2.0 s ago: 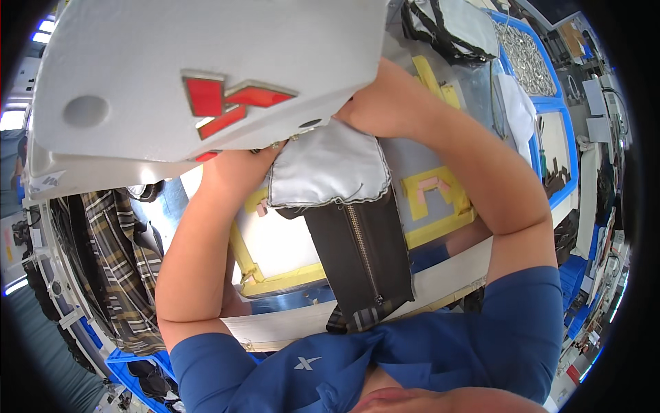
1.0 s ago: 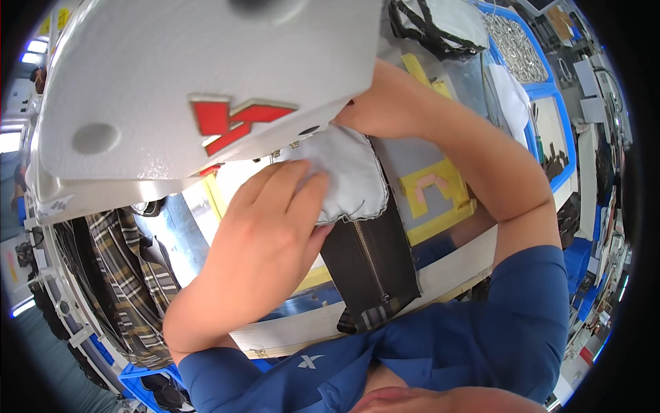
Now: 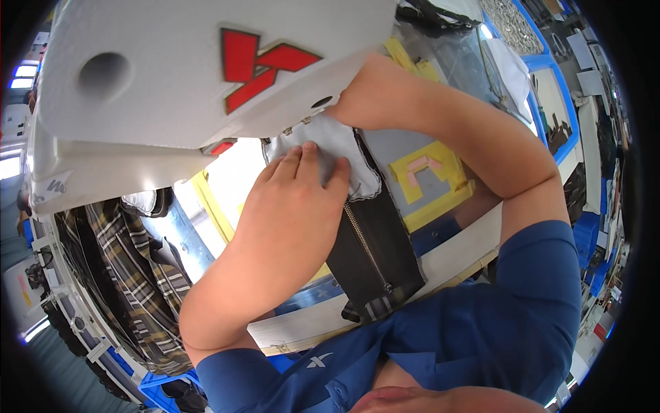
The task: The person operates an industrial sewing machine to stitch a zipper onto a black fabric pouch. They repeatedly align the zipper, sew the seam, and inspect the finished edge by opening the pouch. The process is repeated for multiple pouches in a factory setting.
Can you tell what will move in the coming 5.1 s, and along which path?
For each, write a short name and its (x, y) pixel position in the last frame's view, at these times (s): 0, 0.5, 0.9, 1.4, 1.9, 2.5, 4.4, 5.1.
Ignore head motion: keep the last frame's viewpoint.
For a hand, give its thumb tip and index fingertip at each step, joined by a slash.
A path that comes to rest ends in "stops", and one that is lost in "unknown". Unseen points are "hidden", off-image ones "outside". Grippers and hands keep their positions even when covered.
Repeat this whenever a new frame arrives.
black zippered bag panel with pouch and plaid backing: (349, 210) (359, 208) (363, 211) (357, 205) (357, 197) (383, 200) (366, 252) (419, 289)
left hand: (325, 203)/(338, 162) (332, 216)/(331, 168) (337, 220)/(334, 173) (344, 222)/(347, 166) (347, 203)/(353, 163) (371, 172)/(358, 163) (335, 224)/(327, 182) (412, 253)/(402, 205)
right hand: (322, 96)/(328, 94) (319, 100)/(302, 90) (326, 105)/(308, 92) (327, 97)/(334, 91) (330, 94)/(337, 88) (380, 91)/(384, 83) (404, 294)/(378, 264) (446, 233)/(426, 199)

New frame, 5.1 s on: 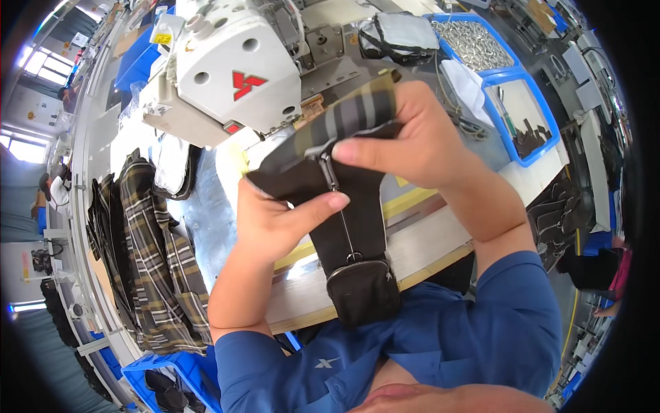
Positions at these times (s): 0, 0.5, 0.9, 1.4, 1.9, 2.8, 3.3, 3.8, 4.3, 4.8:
black zippered bag panel with pouch and plaid backing: (342, 212) (358, 191) (342, 189) (347, 173) (347, 183) (331, 202) (354, 244) (338, 239) (331, 241) (330, 245)
left hand: (341, 192)/(328, 157) (344, 220)/(336, 186) (336, 210)/(340, 182) (321, 210)/(335, 210) (329, 224)/(346, 220) (301, 226)/(329, 226) (329, 238)/(334, 247) (320, 225)/(315, 232) (305, 267)/(288, 227) (300, 242)/(303, 222)
right hand: (337, 153)/(324, 137) (357, 215)/(338, 165) (353, 202)/(354, 170) (334, 196)/(322, 155) (342, 200)/(324, 165) (358, 199)/(323, 105) (359, 197)/(349, 190) (352, 239)/(328, 206) (353, 233)/(348, 219) (350, 236)/(348, 227)

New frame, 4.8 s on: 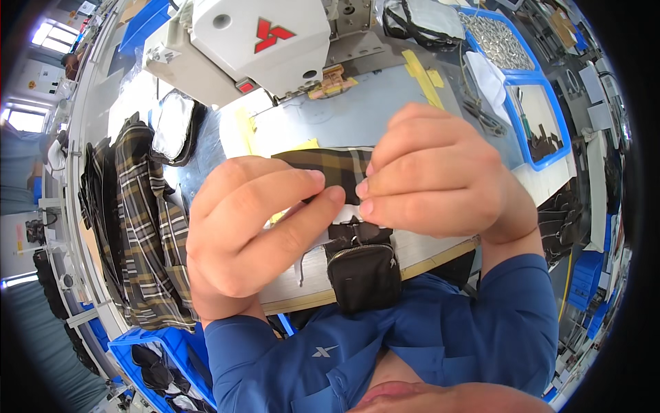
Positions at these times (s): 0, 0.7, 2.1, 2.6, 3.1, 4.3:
black zippered bag panel with pouch and plaid backing: (351, 225) (356, 221) (351, 218) (360, 207) (370, 204) (367, 182)
left hand: (314, 219)/(323, 196) (301, 199)/(338, 151) (343, 157)/(342, 145) (337, 109)/(335, 105) (361, 166)/(336, 108) (360, 173)/(343, 109)
right hand: (373, 217)/(374, 206) (369, 175)/(375, 159) (363, 155)/(363, 135) (346, 108)/(354, 114) (348, 100)/(359, 93) (351, 141)/(349, 115)

